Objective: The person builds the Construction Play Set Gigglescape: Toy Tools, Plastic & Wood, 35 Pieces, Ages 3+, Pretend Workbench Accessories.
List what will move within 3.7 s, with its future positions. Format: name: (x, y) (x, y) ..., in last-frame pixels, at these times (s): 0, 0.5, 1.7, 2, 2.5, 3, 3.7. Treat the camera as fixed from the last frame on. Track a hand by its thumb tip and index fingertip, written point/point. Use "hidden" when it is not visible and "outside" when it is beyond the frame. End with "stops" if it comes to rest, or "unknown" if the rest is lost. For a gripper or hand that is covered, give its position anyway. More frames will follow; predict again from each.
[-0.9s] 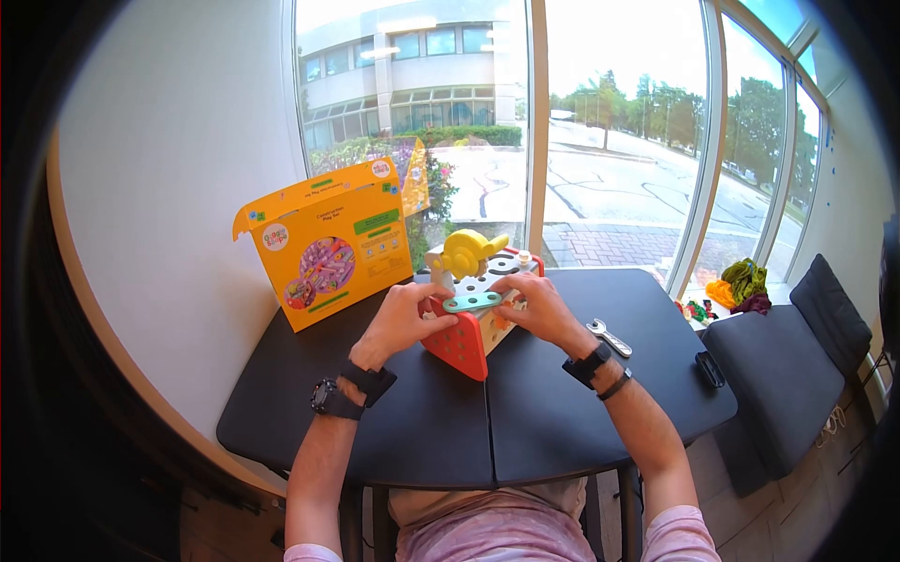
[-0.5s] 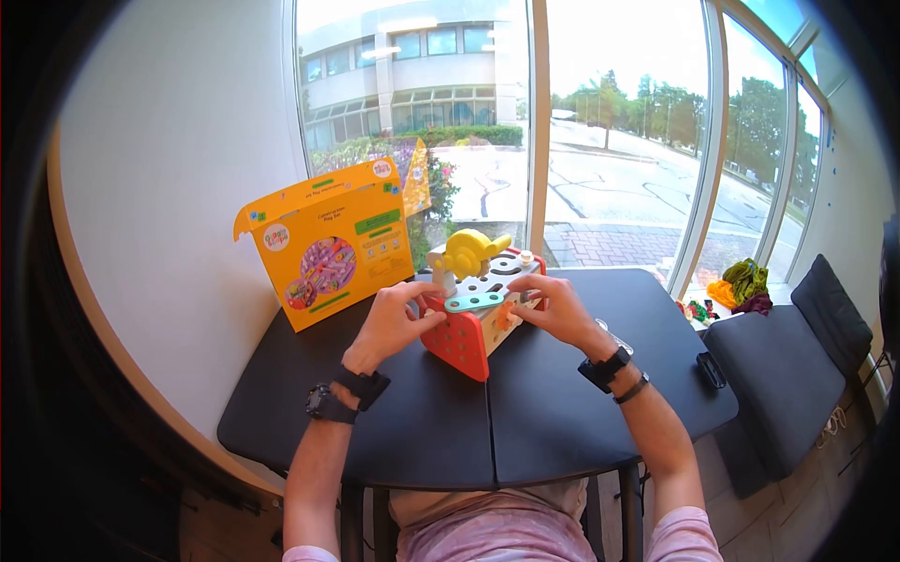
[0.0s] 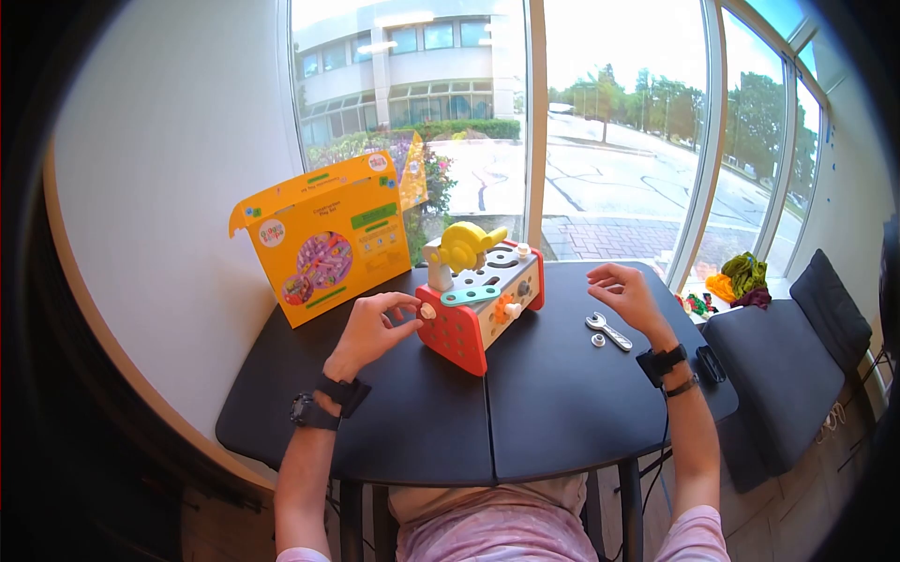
silver-white toy wrench: (609, 332) (609, 332) (593, 332) (611, 349) (589, 358) (553, 338) (503, 327)
small white toy nut: (598, 340) (589, 340) (495, 349) stops
left hand: (421, 323)/(420, 302) (427, 341)/(428, 329) (422, 354)/(423, 342) (422, 356)/(422, 344) (422, 354)/(422, 343) (425, 357)/(425, 345) (408, 358)/(407, 348)
right hand: (591, 290)/(590, 280) (591, 344)/(588, 341) (599, 334)/(589, 323) (614, 336)/(601, 322) (600, 339)/(600, 336) (580, 350)/(581, 343) (527, 334)/(527, 333)

